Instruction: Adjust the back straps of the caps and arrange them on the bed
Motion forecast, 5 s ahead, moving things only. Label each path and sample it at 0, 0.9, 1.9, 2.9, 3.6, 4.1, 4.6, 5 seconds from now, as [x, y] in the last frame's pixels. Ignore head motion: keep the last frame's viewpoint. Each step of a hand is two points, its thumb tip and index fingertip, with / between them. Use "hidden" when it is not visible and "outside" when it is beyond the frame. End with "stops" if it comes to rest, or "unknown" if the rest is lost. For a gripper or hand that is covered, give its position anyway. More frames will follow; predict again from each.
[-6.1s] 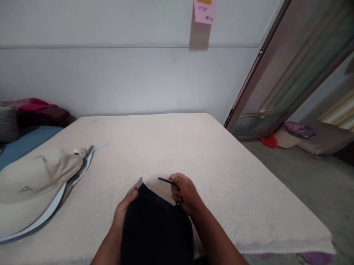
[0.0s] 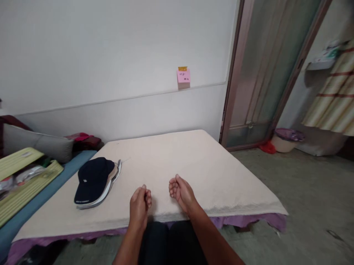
left hand: [147, 185]/[148, 193] [116, 174]/[143, 196] [95, 174]/[131, 195] [161, 208]/[163, 212] [149, 225]/[150, 238] [103, 241]/[106, 255] [110, 239]/[113, 252] [137, 221]/[138, 232]
right hand: [177, 175]/[172, 183] [197, 155]/[178, 179] [214, 150]/[188, 176] [174, 198]/[174, 203] [171, 229]/[166, 232] [161, 221]/[156, 223] [164, 220]/[159, 222] [175, 219]/[170, 221]

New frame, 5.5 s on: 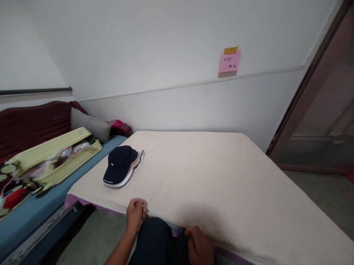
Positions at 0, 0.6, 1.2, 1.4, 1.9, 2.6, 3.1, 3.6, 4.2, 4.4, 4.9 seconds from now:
navy blue baseball cap: [120, 164] [120, 163] [121, 160] [117, 157] [144, 176] [172, 176] [182, 185] [180, 196] [178, 194] [180, 195] [178, 191]
left hand: [142, 197]/[143, 201] [111, 180]/[110, 180] [111, 170]/[114, 170] [110, 167]/[110, 169] [137, 201]/[134, 199] [167, 196]/[164, 196] [177, 207]/[177, 203] [164, 184]/[166, 185] [168, 179]/[169, 178] [175, 178]/[175, 177] [167, 169]/[173, 171]
right hand: [192, 237]/[186, 238] [190, 233]/[185, 233] [188, 232]/[183, 233] [189, 233]/[183, 233] [191, 234]/[185, 232] [202, 199]/[200, 202] [198, 173]/[194, 170] [196, 182]/[191, 177] [197, 182]/[188, 179] [193, 188]/[186, 181] [196, 184]/[193, 179]

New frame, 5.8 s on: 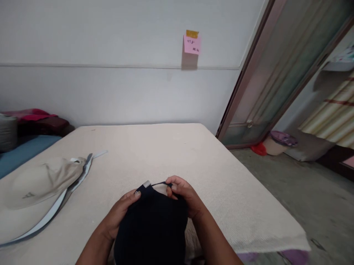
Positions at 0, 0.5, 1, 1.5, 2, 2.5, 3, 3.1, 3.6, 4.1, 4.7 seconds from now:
navy blue baseball cap: [152, 227] [153, 234] [155, 239] [153, 242] [153, 242] [153, 244] [153, 244] [153, 243] [154, 244] stops
left hand: [143, 193]/[150, 191] [146, 194]/[149, 189] [150, 191]/[151, 196] [150, 193]/[152, 195] [147, 192]/[149, 195] [148, 194]/[148, 198] [149, 194]/[150, 197] [148, 194]/[149, 197] [148, 195]/[150, 195] [151, 197]/[149, 200] [151, 198]/[151, 199]
right hand: [173, 187]/[168, 183] [181, 187]/[175, 175] [173, 182]/[166, 187] [171, 186]/[171, 193] [167, 195]/[168, 200] [166, 197]/[167, 201] [166, 196]/[165, 199] [167, 193]/[167, 197] [163, 196]/[163, 200] stops

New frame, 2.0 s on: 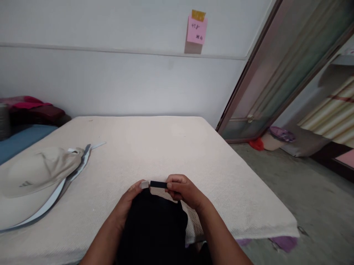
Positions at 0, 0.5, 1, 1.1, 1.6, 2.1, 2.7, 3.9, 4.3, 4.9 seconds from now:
navy blue baseball cap: [153, 230] [154, 231] [154, 231] [153, 231] [154, 232] [154, 233] [156, 234] [156, 238] stops
left hand: [148, 183]/[149, 185] [148, 184]/[148, 188] [149, 185]/[150, 187] [148, 184]/[149, 187] [148, 185]/[150, 186] [151, 187]/[149, 190] [151, 188]/[151, 189] [155, 190]/[155, 191] [155, 190]/[155, 193] [156, 193]/[157, 190]
right hand: [167, 185]/[168, 190] [166, 187]/[167, 191] [167, 186]/[165, 189] [168, 184]/[167, 188] [163, 186]/[163, 190] [164, 189]/[163, 190] [163, 188]/[163, 191] [163, 192]/[164, 197] [163, 190]/[164, 196] [165, 193]/[166, 197]

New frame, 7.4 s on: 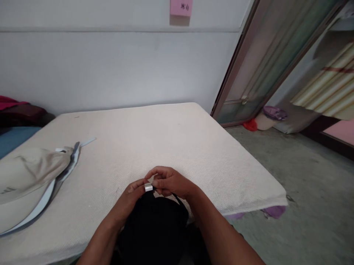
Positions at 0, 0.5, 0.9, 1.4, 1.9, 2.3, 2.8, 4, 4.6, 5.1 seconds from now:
left hand: [152, 183]/[156, 186] [152, 183]/[153, 185] [151, 184]/[148, 186] [149, 183]/[149, 185] [147, 184]/[149, 185] [146, 182]/[147, 184] [148, 183]/[149, 185] [144, 181]/[143, 184] [146, 181]/[144, 187] [149, 187]/[147, 188]
right hand: [152, 183]/[147, 180] [152, 182]/[147, 177] [152, 183]/[146, 179] [150, 180]/[155, 186] [152, 178]/[157, 184] [152, 178]/[150, 181] [152, 180]/[147, 178] [156, 182]/[159, 186] [154, 182]/[158, 185] [153, 183]/[156, 187]

